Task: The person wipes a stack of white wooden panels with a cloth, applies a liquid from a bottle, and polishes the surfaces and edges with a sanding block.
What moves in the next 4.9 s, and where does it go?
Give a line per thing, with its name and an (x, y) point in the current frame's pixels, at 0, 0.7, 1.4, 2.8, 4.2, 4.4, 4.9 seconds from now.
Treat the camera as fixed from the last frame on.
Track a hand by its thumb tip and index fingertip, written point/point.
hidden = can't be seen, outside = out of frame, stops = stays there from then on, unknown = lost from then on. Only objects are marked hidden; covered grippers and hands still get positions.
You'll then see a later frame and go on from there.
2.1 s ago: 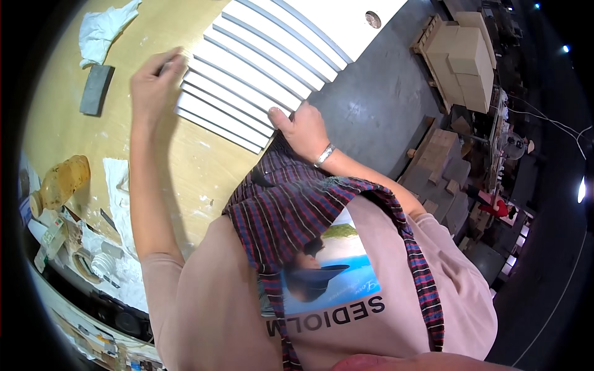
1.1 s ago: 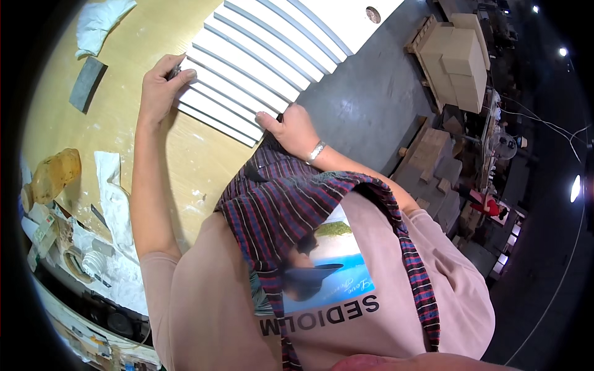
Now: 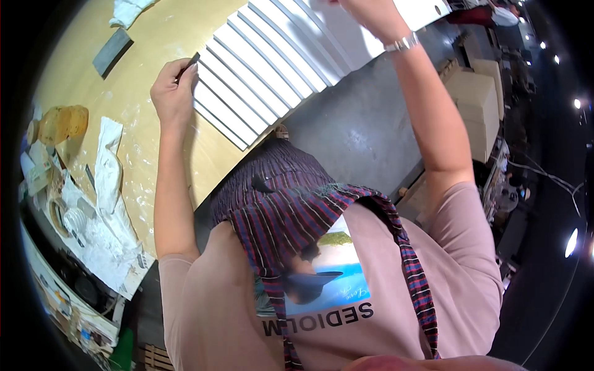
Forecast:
stack of white wooden panels: (302, 51) (314, 41) (314, 41) (314, 41) (314, 41) (312, 47) (314, 42)
dark metal scraper blade: (189, 64) (208, 75) (264, 127) (183, 82) (170, 83) (173, 82) (175, 78)
left hand: (196, 67)/(197, 59) (214, 86)/(215, 81) (248, 117)/(250, 115) (186, 91)/(185, 89) (184, 85)/(181, 74) (188, 86)/(187, 75) (190, 83)/(189, 77)
right hand: outside outside outside outside (261, 154)/(272, 155) (249, 151)/(268, 156) (250, 143)/(260, 153)

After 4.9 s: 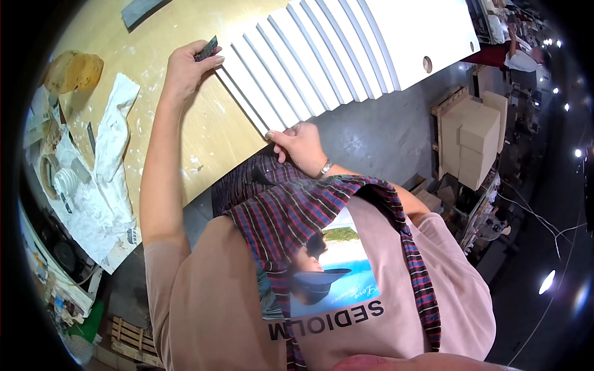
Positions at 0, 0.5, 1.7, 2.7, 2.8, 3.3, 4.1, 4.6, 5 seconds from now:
stack of white wooden panels: (353, 48) (356, 46) (361, 39) stops
dark metal scraper blade: (207, 49) (210, 49) (234, 98) (222, 106) (217, 107) (205, 117) (274, 138) (245, 91) (260, 87)
left hand: (222, 58)/(221, 52) (232, 58)/(226, 51) (226, 105)/(226, 100) (240, 110)/(230, 116) (237, 111)/(232, 111) (223, 112)/(217, 112) (274, 142)/(274, 140) (253, 95)/(251, 91) (264, 91)/(263, 92)
right hand: (271, 133)/(278, 145) (273, 129)/(279, 141) outside outside outside outside outside stops

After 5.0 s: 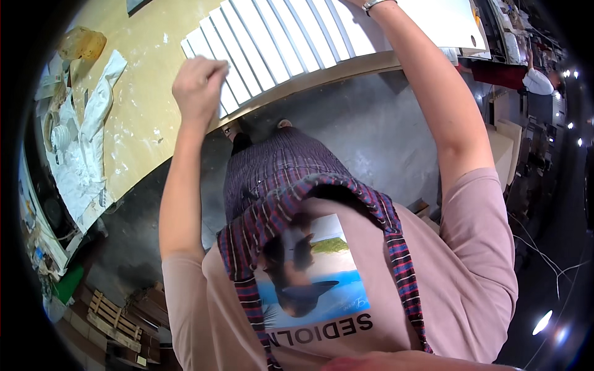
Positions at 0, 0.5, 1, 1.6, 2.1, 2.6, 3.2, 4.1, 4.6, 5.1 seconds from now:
dark metal scraper blade: (223, 66) (260, 108) (234, 76) (128, 65) stops
long white cloth: (100, 99) (100, 99) (100, 99) (103, 92) (130, 84) outside outside outside outside outside
light gray sanding block: (72, 130) (72, 130) (72, 130) (72, 130) (73, 130) (74, 130) (310, 39) outside outside (278, 4)
left hand: (224, 68)/(223, 69) (258, 108)/(259, 107) (234, 80)/(235, 76) (100, 119)/(89, 113) (80, 107)/(73, 106) (74, 131)/(68, 135) (299, 40)/(301, 18) outside outside (285, 7)/outside
right hand: outside outside outside outside (141, 82)/(138, 64) outside outside outside outside outside

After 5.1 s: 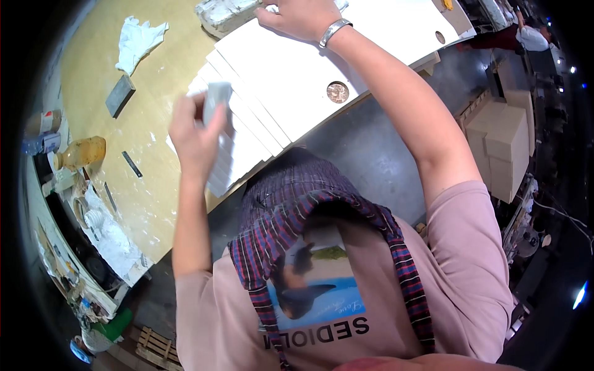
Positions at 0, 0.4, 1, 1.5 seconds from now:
light gray sanding block: (216, 102) (249, 134) (208, 136) (147, 200)
left hand: (222, 105)/(211, 98) (249, 138)/(239, 127) (198, 139)/(223, 123) (146, 206)/(142, 181)
right hand: (260, 11)/(269, 8) (262, 10)/(270, 6) (263, 8)/(271, 6) (157, 174)/(155, 174)

